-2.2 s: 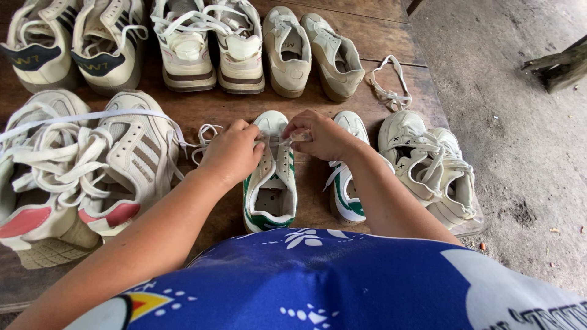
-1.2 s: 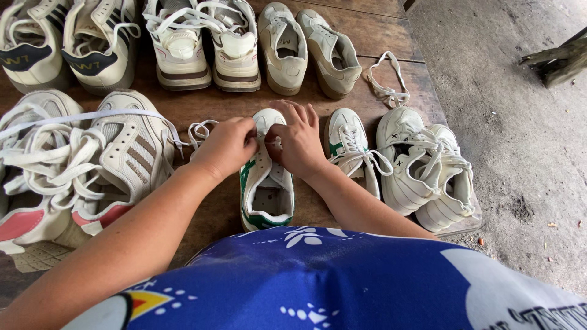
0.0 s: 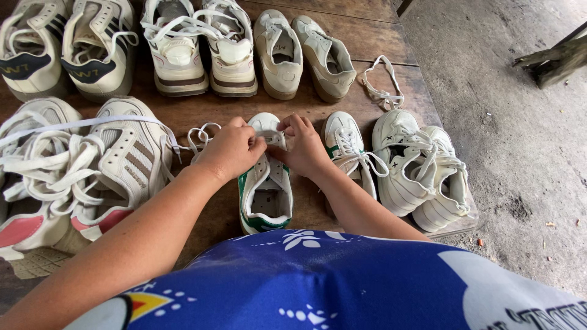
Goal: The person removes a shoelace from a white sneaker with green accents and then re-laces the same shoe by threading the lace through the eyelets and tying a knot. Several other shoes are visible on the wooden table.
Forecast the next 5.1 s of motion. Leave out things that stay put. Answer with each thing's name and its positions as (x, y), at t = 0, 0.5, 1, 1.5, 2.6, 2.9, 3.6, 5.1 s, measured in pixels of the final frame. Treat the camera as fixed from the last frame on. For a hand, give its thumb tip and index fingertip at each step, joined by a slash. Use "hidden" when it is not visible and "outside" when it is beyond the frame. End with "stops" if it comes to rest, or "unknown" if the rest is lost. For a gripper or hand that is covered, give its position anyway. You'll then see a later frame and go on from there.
white shoelace: (264, 138) (256, 137) (255, 141) (261, 150) (290, 137) (293, 129) (265, 148) (261, 139)
left hand: (258, 144)/(252, 146) (253, 147)/(252, 126) (241, 143)/(237, 139) (272, 157)/(280, 171) (262, 148)/(265, 145) (271, 126)/(265, 135) (252, 116)/(250, 114) (262, 143)/(262, 137)
right hand: (268, 153)/(281, 127) (274, 146)/(284, 139) (265, 150)/(268, 131) (258, 117)/(254, 132) (341, 116)/(342, 134) (331, 119)/(333, 135) (306, 128)/(312, 145) (270, 140)/(278, 142)

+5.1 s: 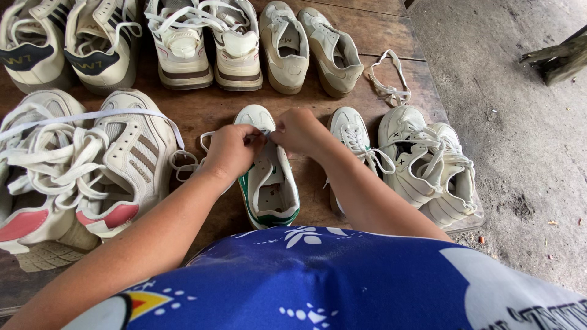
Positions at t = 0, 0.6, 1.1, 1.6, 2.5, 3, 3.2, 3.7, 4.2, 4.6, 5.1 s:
white sneaker with green accents: (267, 169) (258, 169) (256, 170) (258, 169) (258, 169) (252, 169) stops
white shoelace: (262, 135) (266, 134) (274, 139) (268, 135) (262, 133) (272, 137) (274, 135) (314, 125) (312, 143) (267, 136) (254, 137)
left hand: (264, 138)/(263, 133) (267, 139)/(265, 138) (261, 154)/(247, 123) (262, 145)/(228, 115) (256, 139)/(232, 123) (251, 139)/(233, 134) (255, 141)/(242, 138) (309, 143)/(309, 146) (291, 164)/(283, 171) (258, 152)/(241, 136) (246, 140)/(236, 145)
right hand: (271, 136)/(280, 138) (278, 135)/(281, 143) (328, 128)/(332, 129) (294, 133)/(298, 126) (278, 137)/(281, 129) (312, 148)/(321, 147) (314, 135)/(316, 140) (366, 62)/(364, 93) (506, 11)/(486, 39) (288, 123)/(281, 118) (264, 150)/(260, 142)

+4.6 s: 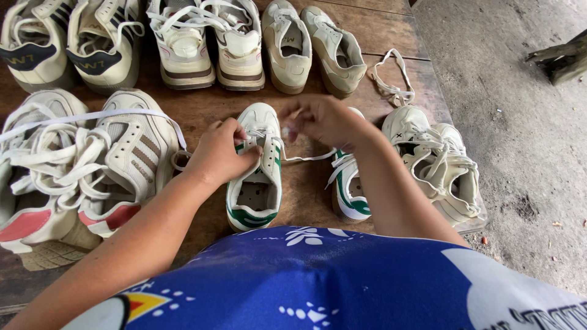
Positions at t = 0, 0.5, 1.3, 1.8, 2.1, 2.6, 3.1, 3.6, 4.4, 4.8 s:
white sneaker with green accents: (256, 168) (253, 168) (253, 168) (253, 168) (253, 168) (248, 167) (247, 168) stops
white shoelace: (268, 135) (255, 137) (248, 134) (246, 135) (242, 135) (225, 141) (241, 136) (209, 143) (230, 140) (230, 141)
left hand: (259, 151)/(242, 135) (247, 139)/(237, 144) (236, 137)/(232, 142) (242, 140)/(237, 139) (213, 124)/(216, 130) (138, 87)/(132, 104) (231, 142)/(222, 144) (147, 117)/(159, 129) (215, 142)/(212, 147) (209, 142)/(208, 157)
right hand: (288, 123)/(282, 118) (264, 149)/(261, 141) (249, 136)/(257, 133) (252, 140)/(257, 136) (259, 138)/(266, 130) (263, 155)/(278, 120) (269, 139)/(272, 129) (253, 149)/(275, 129) (254, 143)/(254, 132) (255, 147)/(252, 136)

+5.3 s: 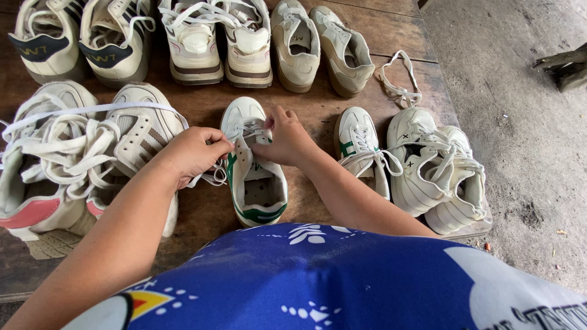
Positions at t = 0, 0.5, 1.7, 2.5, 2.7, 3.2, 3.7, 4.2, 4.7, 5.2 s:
white sneaker with green accents: (253, 162) (256, 163) (270, 161) stops
white shoelace: (239, 137) (234, 133) (260, 126) (280, 115) (280, 121) (251, 130) (234, 137) (277, 126) (272, 130) (273, 133)
left hand: (232, 146)/(233, 150) (231, 135)/(221, 126) (256, 139)/(253, 124) (250, 114)/(246, 130) (240, 115)/(239, 133) (267, 89)/(276, 111) (214, 29)/(220, 43) (273, 131)/(273, 126) (271, 136)/(270, 132) (272, 140)/(269, 134)
right hand: (251, 146)/(269, 127) (264, 137)/(271, 137) (269, 121)/(283, 120) (399, 70)/(391, 80) (410, 90)/(402, 97) (253, 123)/(246, 128) (274, 137)/(292, 136) (287, 131)/(293, 138) (283, 131)/(284, 135) (283, 131)/(286, 133)

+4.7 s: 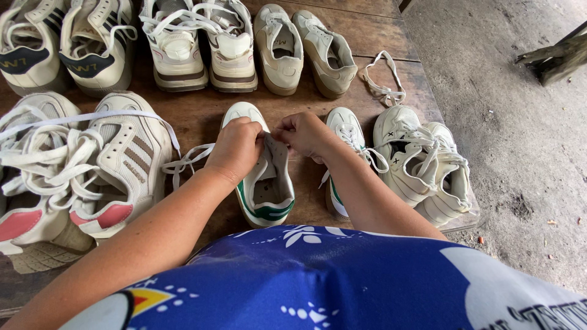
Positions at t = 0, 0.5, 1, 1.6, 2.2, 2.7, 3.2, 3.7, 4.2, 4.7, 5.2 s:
white shoelace: (262, 135) (263, 138) (268, 137) (251, 139) (270, 147) (258, 143) (261, 145) (278, 151) (287, 148) (254, 143) (249, 142)
left hand: (262, 141)/(261, 137) (263, 145)/(259, 139) (265, 149)/(256, 135) (253, 157)/(233, 123) (251, 156)/(234, 134) (251, 154)/(234, 158) (250, 150)/(242, 150) (256, 160)/(238, 156) (256, 159)/(240, 155) (250, 155)/(237, 153) (244, 163)/(234, 155)
right hand: (274, 136)/(275, 140) (273, 135)/(277, 137) (297, 132)/(300, 130) (268, 143)/(275, 136) (335, 139)/(337, 132) (279, 144)/(283, 141) (285, 150)/(292, 169) (349, 113)/(343, 117) (416, 91)/(388, 96) (284, 145)/(288, 146) (265, 151)/(270, 147)

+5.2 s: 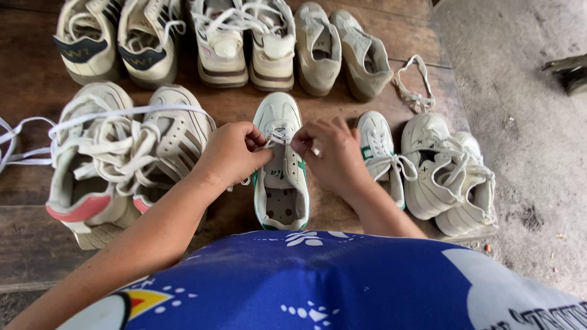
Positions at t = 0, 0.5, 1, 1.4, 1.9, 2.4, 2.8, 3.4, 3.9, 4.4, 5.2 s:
white sneaker with green accents: (279, 163) (278, 165) (278, 161) (282, 160) (280, 159) (293, 157) (292, 156) (277, 166) stops
white shoelace: (279, 137) (275, 140) (275, 135) (274, 132) (267, 147) (284, 132) (285, 134) (278, 136) (260, 142) (264, 142) (267, 140)
left hand: (271, 157)/(261, 148) (270, 148)/(263, 146) (265, 152)/(261, 150) (262, 143)/(257, 142) (159, 94)/(158, 95) (279, 140)/(271, 140) (257, 123)/(265, 131) (266, 143)/(252, 139) (221, 118)/(218, 127) (265, 154)/(261, 134) (262, 138)/(259, 129)
right hand: (294, 147)/(299, 142) (276, 153)/(281, 147) (279, 153)/(282, 146) (278, 153)/(283, 138) (287, 168)/(297, 130) (305, 142)/(309, 138) (323, 132)/(328, 142) (314, 136)/(317, 119) (310, 124)/(314, 123) (285, 152)/(280, 141) (283, 146)/(282, 145)

